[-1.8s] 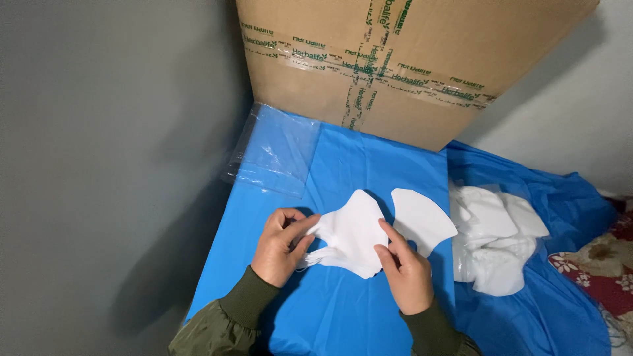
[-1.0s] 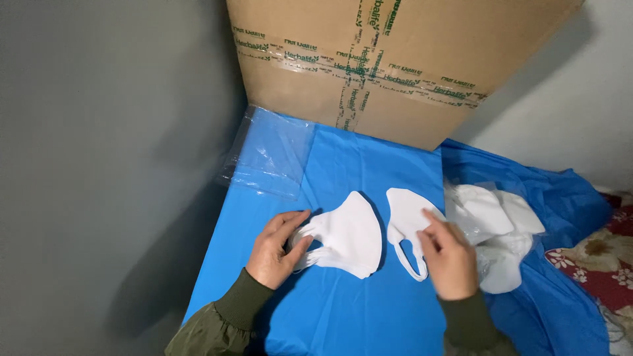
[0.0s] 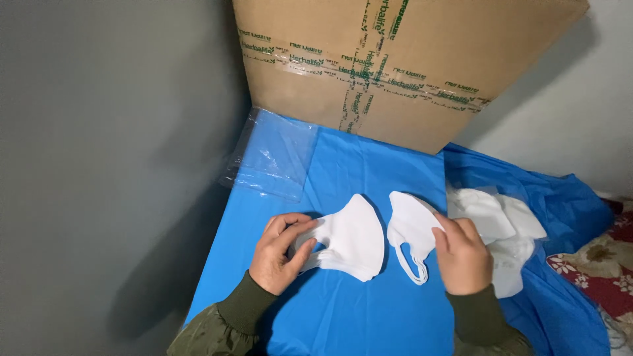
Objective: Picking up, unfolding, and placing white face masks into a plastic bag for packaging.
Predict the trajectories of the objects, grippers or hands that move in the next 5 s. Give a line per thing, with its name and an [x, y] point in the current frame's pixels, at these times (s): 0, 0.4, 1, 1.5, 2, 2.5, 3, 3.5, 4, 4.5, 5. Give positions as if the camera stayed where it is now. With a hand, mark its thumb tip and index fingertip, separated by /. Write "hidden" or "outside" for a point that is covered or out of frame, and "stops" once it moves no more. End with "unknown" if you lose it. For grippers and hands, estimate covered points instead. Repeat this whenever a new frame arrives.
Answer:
white face mask: [413, 224] [385, 230] [352, 235] [351, 236] [351, 237] [351, 237] [351, 237] [351, 237] hidden hidden hidden
white face mask: hidden [422, 223] [422, 223] [422, 223] [422, 223] [422, 223] [416, 225] [391, 236] [359, 234] stops
left hand: [313, 241]/[316, 222] [324, 265]/[320, 208] [312, 233]/[314, 212] [290, 241]/[322, 220] [299, 237]/[319, 220] [319, 242]/[314, 212] [320, 237]/[314, 215] [317, 252]/[324, 207] [312, 227]/[319, 210] [304, 238]/[331, 220] [310, 239]/[324, 221]
right hand: [437, 231]/[437, 215] [409, 247]/[410, 222] [379, 253]/[385, 221] [375, 253]/[373, 230] [376, 254]/[372, 229] [427, 233]/[444, 204] [427, 231]/[438, 206] [421, 250]/[415, 223] [384, 251]/[392, 216] [377, 254]/[374, 227] [387, 249]/[385, 224]

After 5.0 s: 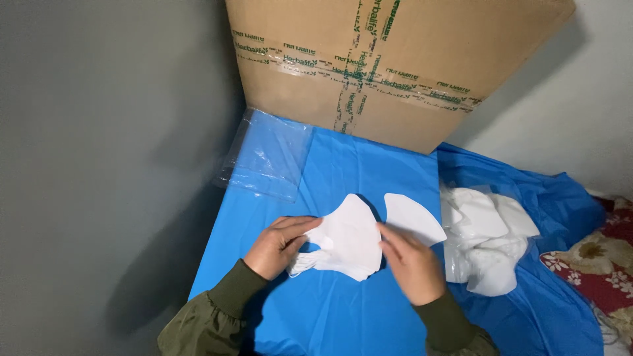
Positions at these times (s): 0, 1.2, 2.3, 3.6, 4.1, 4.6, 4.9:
stack of white face masks: [346, 240] [346, 240] [341, 242] [344, 281] [330, 288] [324, 288] [325, 292]
white face mask: [412, 221] [412, 232] [346, 235] hidden hidden hidden hidden
left hand: [305, 239]/[319, 220] [352, 267]/[337, 198] [300, 239]/[307, 214] [346, 291]/[337, 261] [335, 292]/[323, 272] [330, 289]/[318, 268] [328, 294]/[316, 273]
right hand: [381, 248]/[379, 223] [443, 248]/[445, 226] [370, 250]/[370, 230] [356, 293]/[375, 243] [342, 296]/[372, 257] [335, 307]/[353, 260] [334, 302]/[351, 262]

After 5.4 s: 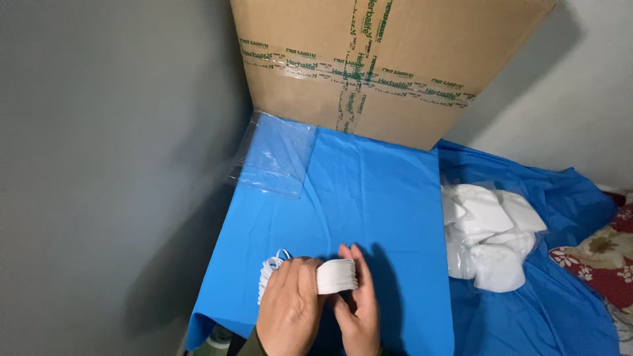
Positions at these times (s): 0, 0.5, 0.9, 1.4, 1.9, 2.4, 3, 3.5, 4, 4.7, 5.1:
stack of white face masks: [328, 276] [324, 280] [331, 277] [330, 275] [331, 275] [326, 276] [325, 264] [328, 255] [328, 250] [315, 245] [316, 231]
clear plastic bag: [274, 154] [274, 154] [274, 154] [274, 154] [280, 153] [319, 201] [321, 199] [327, 199] [327, 196] [308, 198] [307, 194]
left hand: [325, 276]/[322, 266] [325, 279]/[319, 271] [290, 313]/[297, 263] [296, 297]/[290, 253] [258, 166]/[267, 151] [316, 224]/[307, 224] [317, 218]/[316, 220] [322, 234]/[321, 227] [319, 235]/[305, 210] [294, 231]/[296, 225] [287, 235]/[285, 220]
right hand: [332, 290]/[355, 249] [335, 296]/[352, 250] [354, 281]/[352, 260] [351, 276]/[348, 262] [351, 276]/[348, 265] [346, 278]/[354, 235] [347, 266]/[341, 243] [349, 254]/[345, 234] [351, 251]/[346, 232] [330, 253]/[318, 230] [340, 240]/[302, 225]

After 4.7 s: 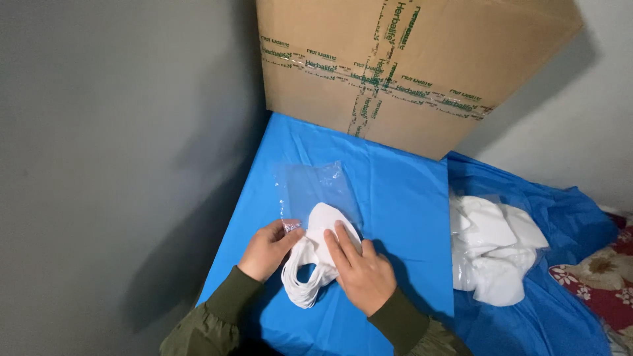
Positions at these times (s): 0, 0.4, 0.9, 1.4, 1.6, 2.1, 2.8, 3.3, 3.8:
stack of white face masks: [322, 247] [324, 234] [323, 223] [329, 225] [330, 224] [330, 224] [321, 209] [321, 198] [321, 201]
clear plastic bag: [318, 200] [316, 195] [317, 191] [325, 190] [326, 189] [325, 188] [311, 183] [311, 187] [313, 192]
left hand: [301, 231]/[303, 226] [293, 235]/[292, 220] [289, 236]/[284, 213] [295, 225]/[305, 201] [297, 223]/[303, 198] [292, 227]/[293, 228] [287, 233]/[286, 209] [294, 234]/[291, 210] [310, 254]/[309, 224]
right hand: [337, 256]/[327, 233] [347, 244]/[310, 226] [343, 233]/[306, 213] [345, 238]/[313, 217] [345, 239]/[316, 216] [343, 237]/[316, 218] [327, 218]/[302, 199] [327, 210]/[300, 189] [334, 213]/[305, 189]

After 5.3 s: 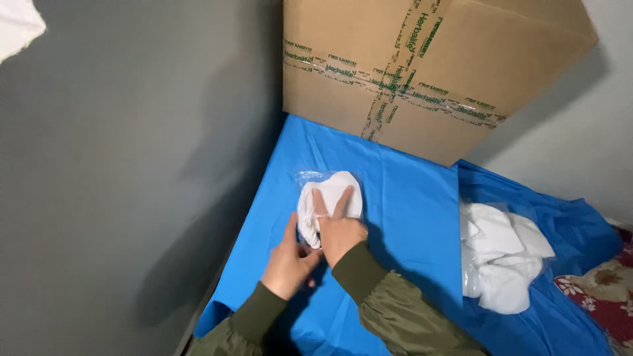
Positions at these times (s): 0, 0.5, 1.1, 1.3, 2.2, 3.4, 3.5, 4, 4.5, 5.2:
clear plastic bag: [329, 205] [327, 210] [326, 211] [328, 211] [331, 217] [331, 217] [331, 217] [331, 217] [333, 222] [333, 216]
left hand: [320, 252]/[295, 212] [306, 235]/[309, 210] [320, 232]/[313, 213] [311, 235]/[312, 212] [313, 251]/[318, 227] [319, 229]/[319, 204] [315, 232]/[312, 207] [315, 258]/[311, 222] [308, 250]/[311, 242] [308, 243]/[299, 242]
right hand: [337, 226]/[315, 190] [328, 240]/[326, 215] [328, 241]/[325, 225] [323, 243]/[324, 239] [336, 257]/[339, 232] [347, 236]/[345, 217] [348, 237]/[347, 217] [347, 269]/[339, 242] [361, 279]/[354, 257] [365, 240]/[363, 247]

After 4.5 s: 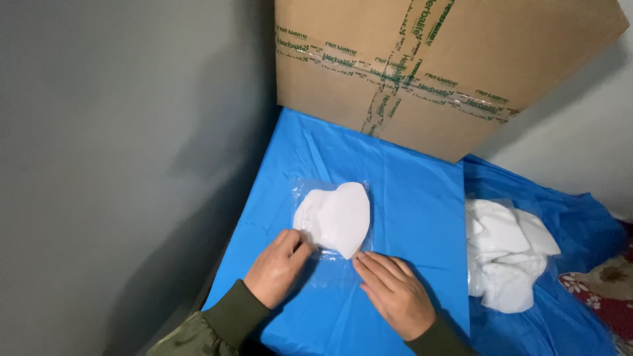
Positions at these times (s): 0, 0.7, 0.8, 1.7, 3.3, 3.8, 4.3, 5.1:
stack of white face masks: [333, 219] [333, 218] [334, 217] [377, 280] [532, 290] stops
clear plastic bag: [331, 223] [331, 218] [333, 217] [369, 279] [532, 290] stops
plastic bag of white masks: hidden hidden hidden hidden hidden hidden [433, 289] [381, 250]
left hand: [306, 253]/[308, 246] [306, 245]/[296, 245] [306, 243]/[295, 242] [358, 325]/[374, 311] [336, 303]/[344, 276] [343, 309]/[354, 286] [377, 270]/[371, 242] [364, 258]/[351, 217]
right hand: [361, 284]/[354, 261] [365, 242]/[363, 249] [362, 243]/[364, 249] [394, 310]/[388, 283] unknown

